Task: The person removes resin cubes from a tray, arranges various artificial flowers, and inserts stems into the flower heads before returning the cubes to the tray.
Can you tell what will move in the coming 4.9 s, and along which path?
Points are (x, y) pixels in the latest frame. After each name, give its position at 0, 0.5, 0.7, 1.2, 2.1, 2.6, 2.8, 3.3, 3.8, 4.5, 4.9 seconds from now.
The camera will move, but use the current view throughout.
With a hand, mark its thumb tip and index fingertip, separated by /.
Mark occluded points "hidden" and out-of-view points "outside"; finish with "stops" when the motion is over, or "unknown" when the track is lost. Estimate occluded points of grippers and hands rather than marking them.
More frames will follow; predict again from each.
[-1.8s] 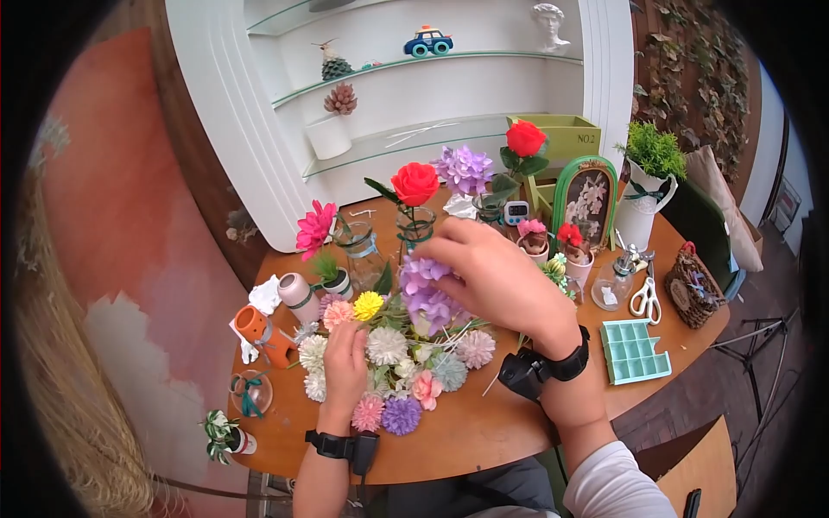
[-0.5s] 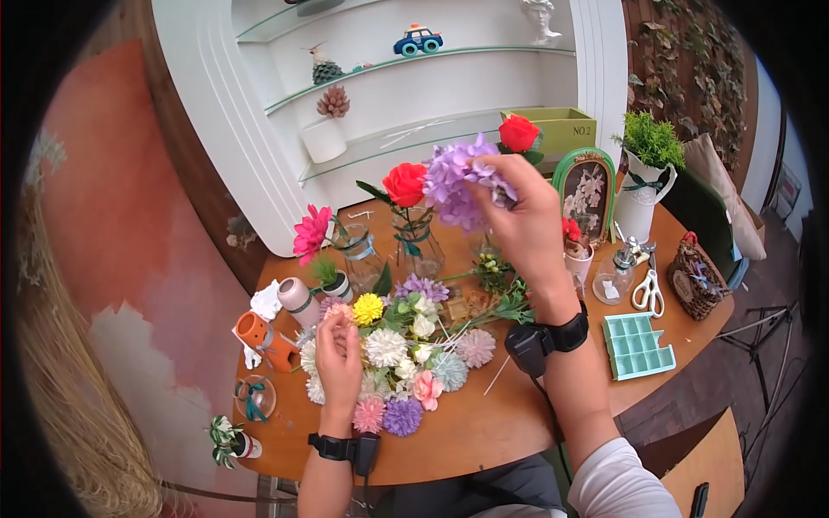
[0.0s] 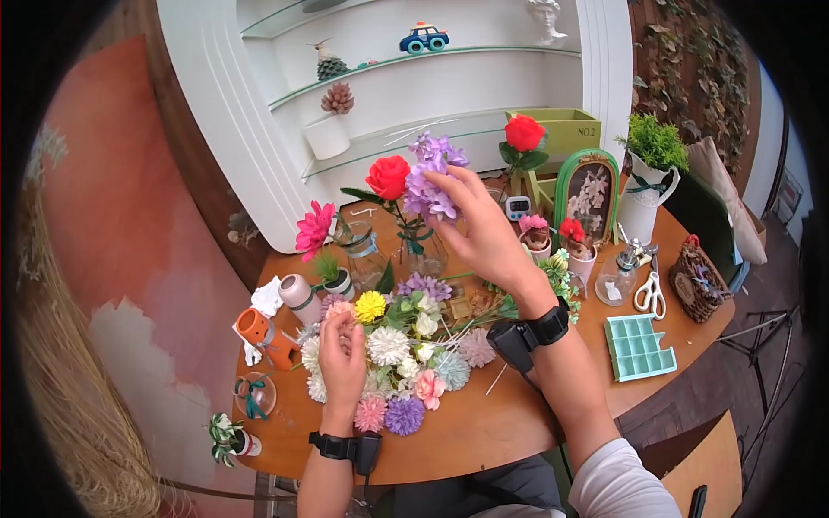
purple hydrangea stem: (431, 189) (416, 199) (407, 199) (401, 183) (407, 191) stops
green berry sprig: hidden hidden hidden hidden hidden (472, 238) (434, 249) (372, 251) (382, 233) (379, 238) (352, 221)
left hand: (359, 328)/(350, 315) (361, 329)/(352, 316) (362, 329)/(354, 317) (363, 329)/(356, 318) (369, 332)/(367, 327) (366, 332)/(346, 310) (354, 329)/(343, 312) (310, 331)/(315, 322) (370, 335)/(368, 330) (344, 327)/(320, 311) (331, 328)/(311, 316)
right hand: (440, 220)/(430, 177) (434, 229)/(414, 179) (435, 222)/(425, 196) (425, 236)/(416, 217) (467, 278)/(464, 278) (439, 285)/(433, 283) (407, 308)/(405, 302) (378, 295)/(376, 285) (382, 257)/(378, 242) (396, 262)/(390, 232) (382, 254)/(346, 226)

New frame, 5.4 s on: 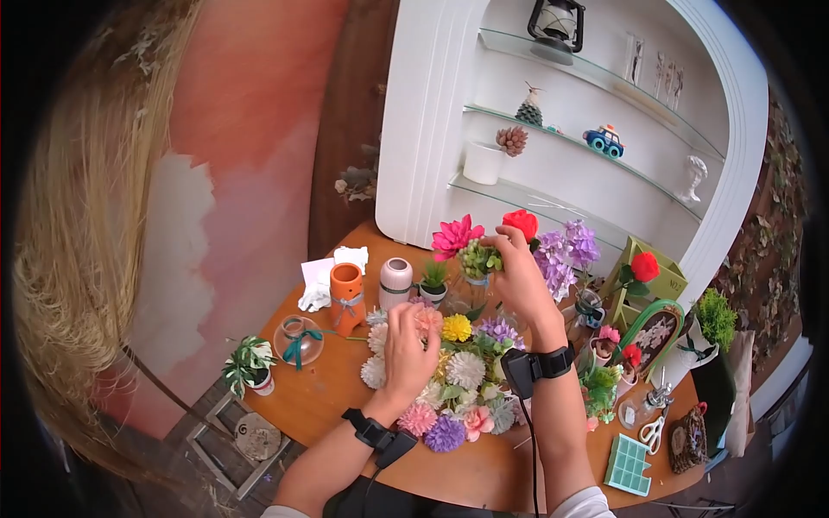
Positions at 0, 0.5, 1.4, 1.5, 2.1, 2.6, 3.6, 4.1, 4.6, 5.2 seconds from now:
white pompom flower: (465, 370) (465, 370) (503, 327) (503, 327) (463, 360) (484, 356) hidden hidden hidden (537, 361)
white rose bunch with leaves: (492, 372) (492, 372) (492, 372) (492, 372) (492, 372) (492, 372) (497, 377) (520, 359) (544, 364) (526, 296)
left hand: (432, 327)/(420, 306) (434, 325)/(423, 309) (450, 338)/(445, 325) (458, 344)/(453, 325) (460, 344)/(456, 349) (453, 336)/(451, 343) (440, 333)/(442, 329) (441, 327)/(440, 312) (454, 352)/(462, 324) (445, 337)/(444, 336)
right hand: (503, 271)/(486, 239) (497, 280)/(505, 242) (509, 331)/(509, 323) (509, 329)/(508, 328) (484, 342)/(482, 361) (507, 356)/(502, 341) (525, 361)/(523, 346) (528, 350)/(516, 334) (539, 341)/(531, 330) (558, 311)/(567, 287)

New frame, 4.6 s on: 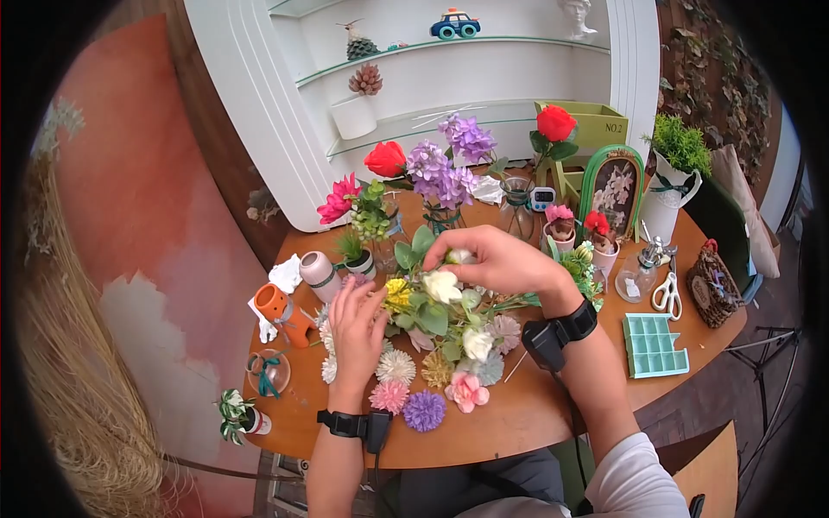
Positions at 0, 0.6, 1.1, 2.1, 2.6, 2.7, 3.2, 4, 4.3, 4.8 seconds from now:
white rose bunch with leaves: (443, 300) (396, 234) (334, 222) (564, 167) (596, 150) (585, 143) (570, 147) (557, 131) (554, 130) (567, 166)
left hand: (389, 316)/(377, 287) (368, 308)/(367, 307) (358, 308)/(357, 306) (380, 307)/(367, 293) (385, 307)/(376, 297) (386, 307)/(378, 299) (388, 308)/(381, 301) stops
right hand: (439, 273)/(428, 264) (439, 232)/(440, 198) (448, 221)/(435, 225) (567, 161)/(567, 146) (598, 145)/(607, 148) (591, 145)/(602, 148) (568, 154)/(581, 151) (564, 151)/(572, 149) (573, 152)/(573, 149) (587, 143)/(589, 142)

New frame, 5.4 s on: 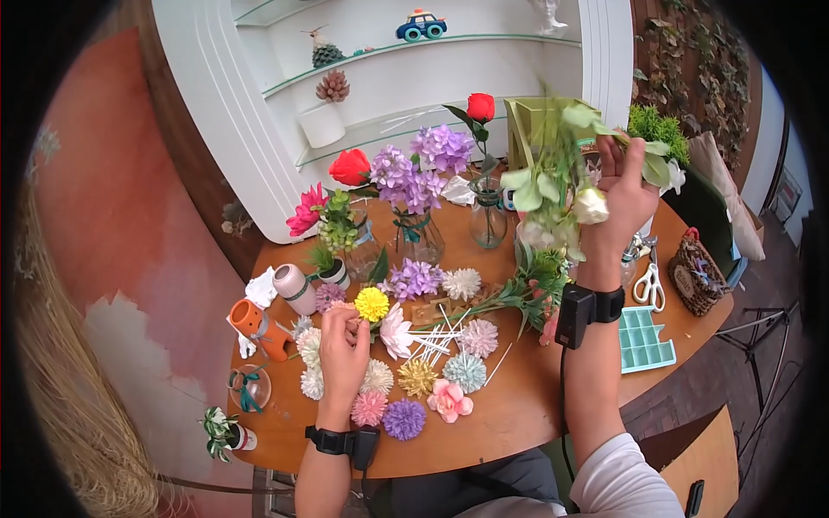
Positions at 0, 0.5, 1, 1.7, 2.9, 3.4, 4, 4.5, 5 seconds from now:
white rose bunch with leaves: (576, 175) (487, 237) (362, 245) (360, 246) (341, 234) (334, 236) (345, 238) (370, 220) (377, 220)
left hand: (364, 324)/(357, 315) (353, 324)/(313, 302) (350, 325)/(349, 325) (331, 324)/(338, 334) (359, 325)/(368, 321) (363, 324)/(378, 328) (355, 321)/(383, 327) (371, 326)/(380, 324) (363, 326)/(370, 329)
right hand: (639, 141)/(624, 135) (470, 200)/(464, 204) (386, 270)/(389, 236) (354, 371)/(370, 351) (368, 291)/(367, 288) (353, 310)/(357, 303) (358, 310)/(361, 301) (371, 287)/(369, 271) (379, 286)/(380, 270)

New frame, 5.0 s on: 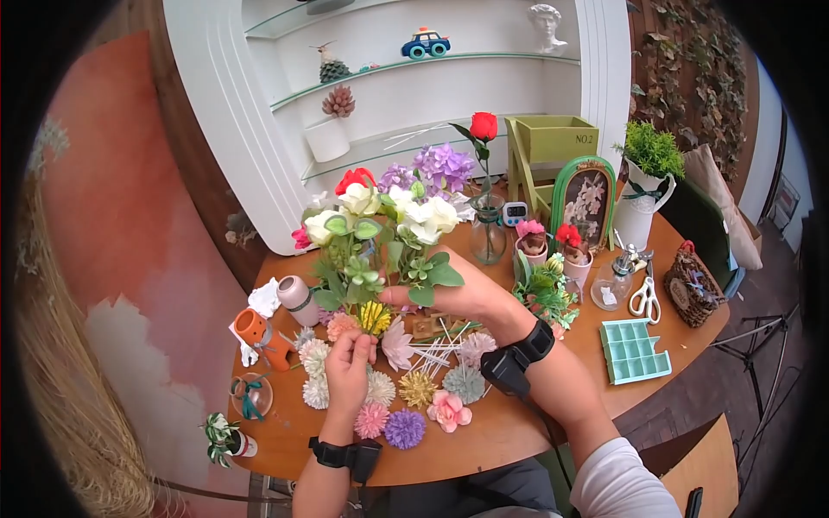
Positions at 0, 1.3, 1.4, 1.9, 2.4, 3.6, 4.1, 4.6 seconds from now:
white rose bunch with leaves: (382, 236) (575, 132) (602, 135) (558, 136) (539, 133) (510, 168) stops
pink rose and greenery bouquet: (545, 291) (545, 291) (545, 291) (545, 291) (545, 291) (545, 291) (545, 291) (521, 304)
left hand: (366, 337)/(372, 340) (346, 331)/(346, 322) (347, 331)/(347, 323) (352, 331)/(351, 323) (355, 332)/(354, 323) (357, 333)/(357, 325) (361, 334)/(360, 327) (369, 337)/(363, 329)
right hand: (384, 299)/(384, 283) (549, 157)/(544, 151) (567, 153)/(564, 148) (546, 193)/(547, 172) (527, 172)/(534, 163) (515, 197)/(535, 198) (474, 291)/(481, 274) (500, 313)/(499, 311)

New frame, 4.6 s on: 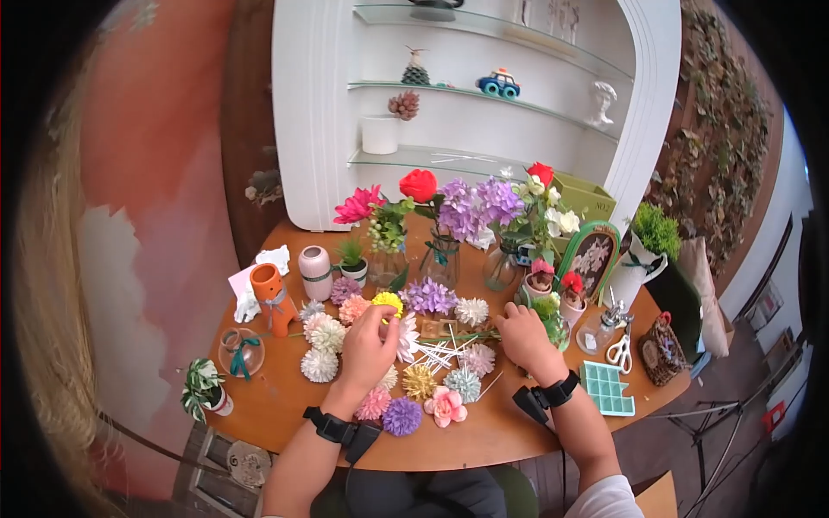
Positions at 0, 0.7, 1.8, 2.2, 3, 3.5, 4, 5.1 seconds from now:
pink rose and greenery bouquet: (545, 317) (519, 296) (466, 207) (475, 305) (537, 202) (538, 206) (526, 202) (493, 210)
left hand: (394, 321)/(390, 312) (411, 327)/(404, 303) (401, 325)/(392, 319) (404, 333)/(401, 324) (409, 334)/(406, 319) (403, 327)/(398, 308) (403, 329)/(398, 311) (409, 334)/(407, 320)
right hand: (504, 331)/(503, 330) (487, 324)/(480, 316) (462, 253)/(457, 246) (512, 296)/(501, 275) (493, 242)/(472, 224) (506, 234)/(516, 210) (487, 232)/(495, 205) (463, 248)/(463, 234)

